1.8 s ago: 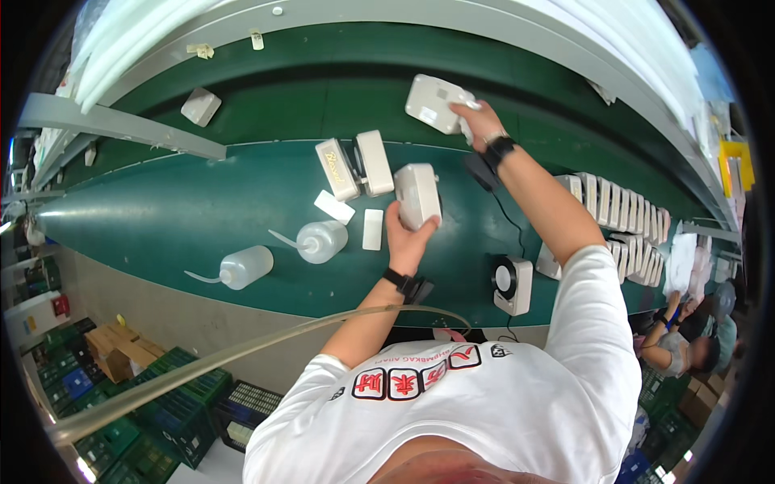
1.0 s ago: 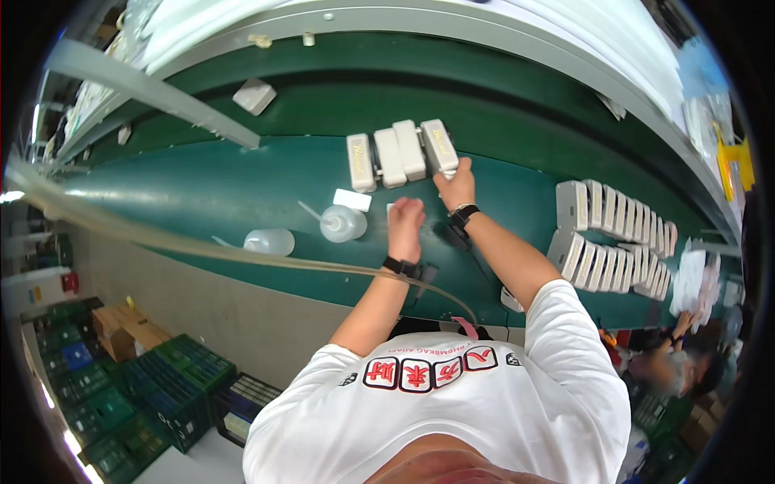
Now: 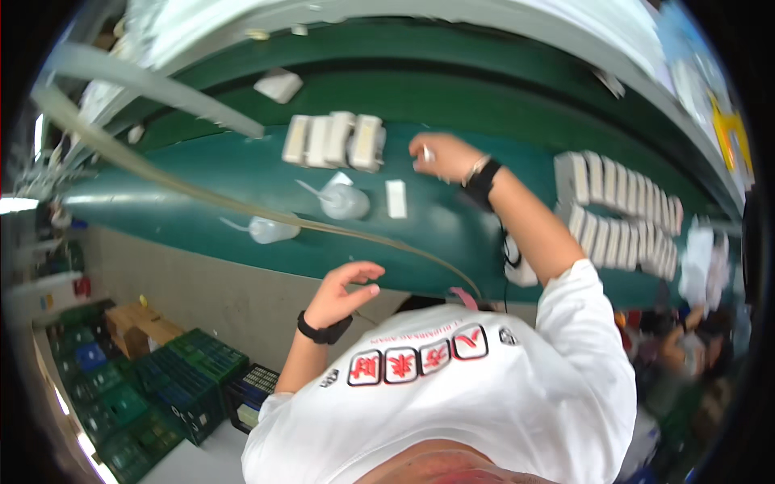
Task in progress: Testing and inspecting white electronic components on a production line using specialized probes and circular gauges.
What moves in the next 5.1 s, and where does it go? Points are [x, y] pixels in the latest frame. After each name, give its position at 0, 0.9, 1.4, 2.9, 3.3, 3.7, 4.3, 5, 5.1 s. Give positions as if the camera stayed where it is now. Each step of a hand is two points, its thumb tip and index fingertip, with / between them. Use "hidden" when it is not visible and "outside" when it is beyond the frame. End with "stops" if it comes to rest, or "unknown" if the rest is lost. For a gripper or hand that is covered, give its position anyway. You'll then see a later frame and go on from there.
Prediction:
white record-player speaker: [518, 260] [519, 252] [508, 255] [503, 256] [535, 275] [558, 317] [536, 307] [551, 323] [548, 317]
white wiping cloth: [427, 154] [555, 293] [539, 245] [527, 238] [568, 263] [583, 311] [569, 292] [567, 320] [555, 332]
left hand: [376, 289]/[380, 270] [525, 277]/[507, 240] [506, 272]/[501, 244] [501, 267]/[499, 242] [523, 303]/[508, 267] [545, 336]/[556, 287] [538, 323]/[534, 289] [545, 310]/[550, 286] [539, 306]/[547, 286]
right hand: [417, 166]/[416, 155] [555, 291]/[556, 282] [526, 269]/[529, 251] [516, 262]/[522, 239] [552, 282]/[565, 249] [563, 330]/[588, 298] [559, 324]/[564, 313] [558, 344]/[571, 324] [550, 356]/[559, 334]

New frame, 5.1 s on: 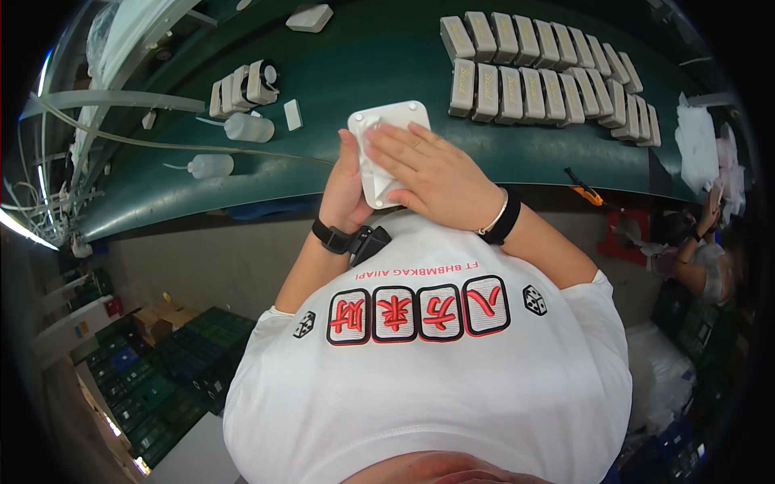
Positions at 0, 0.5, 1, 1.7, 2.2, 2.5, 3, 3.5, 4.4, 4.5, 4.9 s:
white record-player speaker: [390, 154] [375, 143] [380, 201] [321, 236] [299, 248] [325, 223] [519, 148] [634, 144] [639, 78] stops
white wiping cloth: [377, 157] [535, 205] [555, 217] hidden hidden hidden [588, 207] [641, 224] [646, 108] [649, 109] [634, 185]
orange air blow gun: [586, 192] [586, 192] [570, 197] [429, 226] [438, 247] [480, 231] [605, 190] [608, 193] [612, 199] stops
left hand: [336, 129]/[386, 122] [351, 133]/[378, 128] [354, 194]/[390, 185] [314, 242]/[310, 227] [295, 248]/[322, 232] [317, 219]/[352, 208] [496, 130]/[517, 133] [622, 135]/[616, 120] [449, 4]/[444, 8] [416, 2]/[412, 9] [432, 8]/outside
right hand: [393, 197]/[380, 158] [541, 188]/[533, 189] [563, 198]/[565, 192] [457, 229]/[461, 220] [463, 250]/[464, 240] [494, 243]/[496, 231] [592, 186]/[597, 186] [637, 201]/[630, 185] [639, 86]/[643, 91] [641, 89]/[643, 91] [689, 230]/[689, 228]

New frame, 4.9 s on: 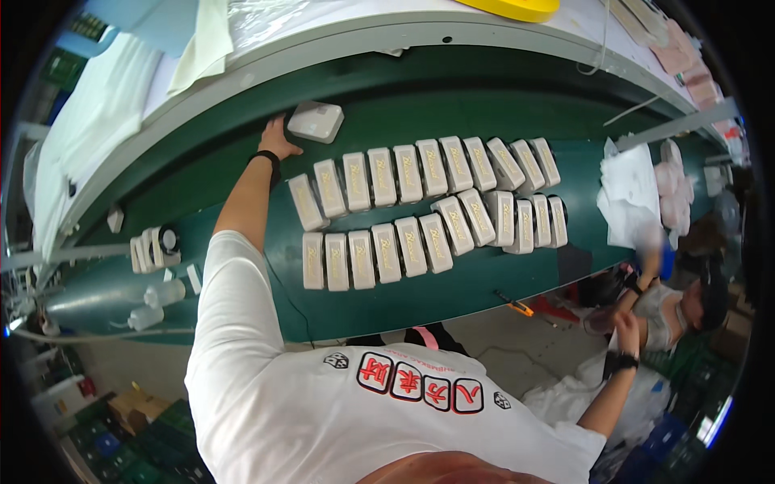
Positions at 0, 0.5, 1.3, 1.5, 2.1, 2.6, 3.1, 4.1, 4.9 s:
white record-player speaker: [316, 121] [318, 114] [339, 407] [320, 442] [306, 469] [344, 469] [280, 464] [227, 399] [269, 382]
white wiping cloth: [543, 286] [511, 370] [522, 334] [547, 329] hidden hidden hidden [451, 368] [457, 373]
orange air blow gun: [519, 306] [519, 306] [542, 306] [573, 301] [401, 399] [404, 379] [360, 403] [465, 343] [477, 323]
left hand: [298, 147]/[279, 120] [306, 136]/[304, 107] [336, 354]/[269, 331] [324, 382]/[262, 383] [314, 436]/[276, 445] [337, 456]/[323, 425] [277, 459]/[274, 436] [214, 390]/[242, 377] [251, 358]/[291, 369]
right hand: [613, 317]/[614, 312] [517, 362]/[526, 351] [534, 310]/[535, 300] [564, 310]/[562, 292] [413, 412]/[423, 392] [416, 393]/[423, 376] [369, 418]/[378, 397] [444, 348]/[450, 338] [444, 356]/[445, 345]

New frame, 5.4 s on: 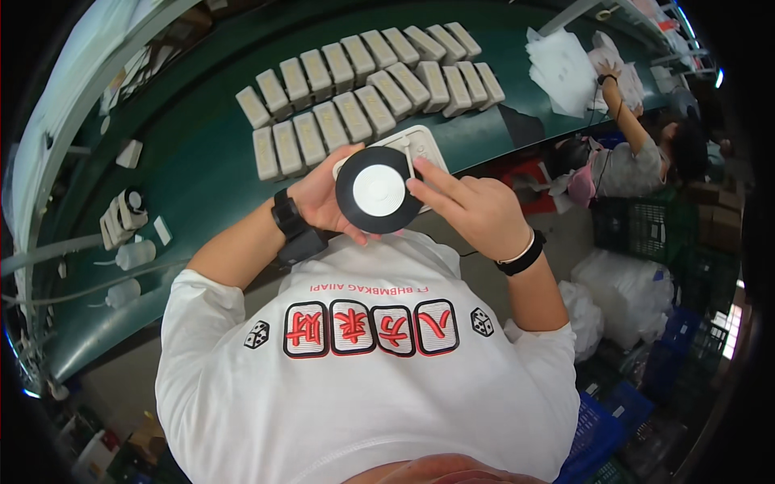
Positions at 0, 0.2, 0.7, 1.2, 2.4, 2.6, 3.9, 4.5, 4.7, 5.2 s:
white record-player speaker: [390, 179] [452, 152] [546, 93] [544, 87] [540, 82] [540, 82] [540, 82] [540, 82] hidden hidden
white record-player speaker: [130, 154] [130, 154] [130, 154] [130, 154] [162, 115] [184, 129] [252, 289] [254, 310] [256, 310] [246, 306]
white wiping cloth: [492, 181] [510, 162] [545, 124] [550, 112] [447, 231] [438, 213] hidden hidden hidden hidden
orange air blow gun: [442, 187] [442, 187] [442, 187] [442, 187] [442, 187] [442, 187] [331, 241] [331, 235] [337, 252] [336, 255]
left hand: [360, 144]/[407, 184] [423, 119]/[466, 166] [380, 106]/[403, 118] [215, 172]/[222, 174] [161, 114]/[137, 128] [184, 145]/[138, 128] [261, 327]/[212, 299] [242, 345]/[249, 309] [243, 343]/[244, 311] [235, 346]/[242, 308]
right hand: [452, 206]/[426, 180] [499, 184]/[483, 153] [545, 104]/[555, 101] [547, 94]/[565, 96] [453, 219]/[458, 207] [440, 199]/[440, 190] [361, 240]/[368, 218] [356, 235]/[363, 212] [360, 247]/[365, 224] [357, 253]/[361, 232]

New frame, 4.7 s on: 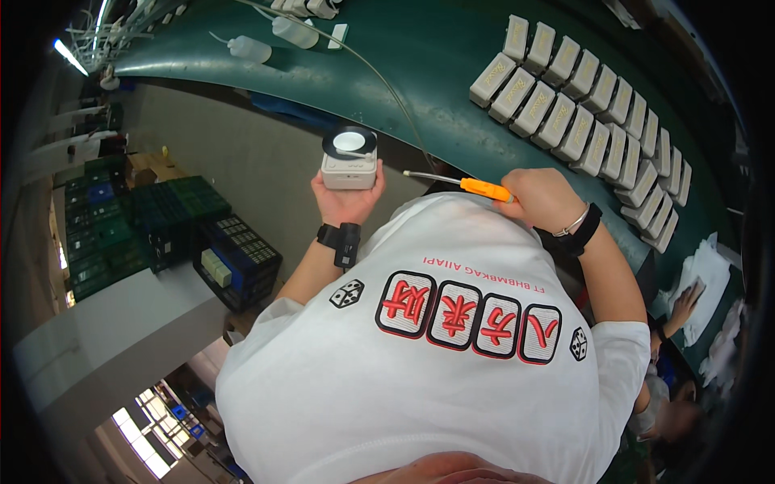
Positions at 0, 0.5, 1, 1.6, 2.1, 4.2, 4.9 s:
white record-player speaker: [350, 159] [348, 148] [357, 126] [402, 87] [468, 91] [680, 308] [717, 278]
white wiping cloth: hidden hidden hidden [557, 266] [540, 256] [645, 330] [664, 246]
orange air blow gun: [486, 190] [481, 191] [502, 178] [584, 248] [568, 254] [588, 257] [588, 257]
left hand: [324, 165]/[353, 147] [316, 160]/[355, 143] [315, 141]/[369, 125] [349, 115]/[422, 80] [399, 111]/[485, 84] [629, 266]/[662, 237] [618, 194]/[651, 170]
right hand: [500, 207]/[519, 198] [494, 208]/[512, 199] [512, 204]/[529, 195] [567, 246]/[575, 251] [556, 243]/[557, 242] [664, 307]/[664, 305] [670, 242]/[679, 247]

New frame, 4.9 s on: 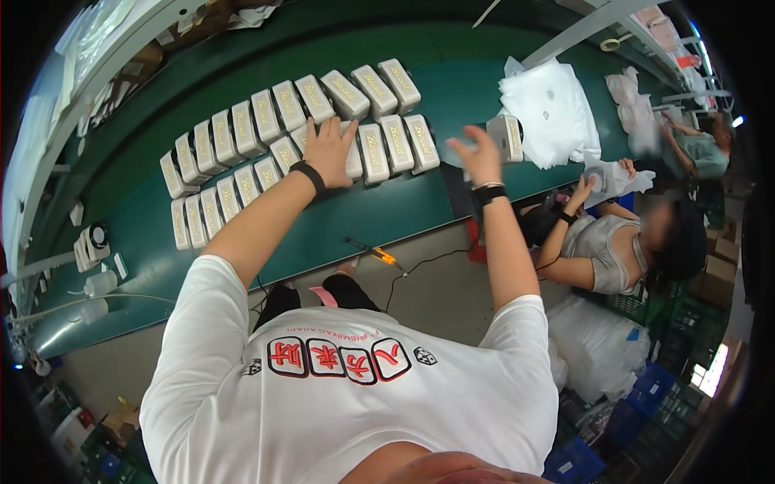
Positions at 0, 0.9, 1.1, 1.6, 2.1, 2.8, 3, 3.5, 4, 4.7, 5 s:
white wiping cloth: [455, 152] [489, 176] [476, 183] [354, 170] [381, 206] [399, 189] [336, 192] [321, 211] [352, 191] [466, 115] [419, 113]
bunch of four white speakers: [387, 149] [462, 142] [460, 144] [469, 142] stops
bunch of three white speakers: [298, 149] [298, 149] [298, 149] [296, 169] [340, 177] [404, 161] stops
bunch of five white speakers: [212, 212] [212, 212] [212, 212] [212, 212] [212, 212] [212, 212] [221, 217] [246, 214] [287, 201] stops
left hand: [347, 184]/[354, 123] [429, 180]/[436, 133] [392, 205]/[395, 152] [290, 219]/[277, 149] [313, 213]/[320, 149] [231, 222]/[203, 197] [191, 230]/[170, 219] [222, 231]/[202, 214] [255, 220]/[240, 204] [285, 142]/[276, 80] [301, 135]/[305, 75]
right hand: [455, 142]/[474, 130] [488, 149]/[507, 145] [473, 159]/[485, 149] [322, 171]/[338, 144] [352, 199]/[365, 174] [396, 195]/[390, 174] [332, 206]/[325, 182] [291, 218]/[307, 195] [356, 190]/[357, 184] [458, 123]/[468, 102] [394, 110]/[414, 92]

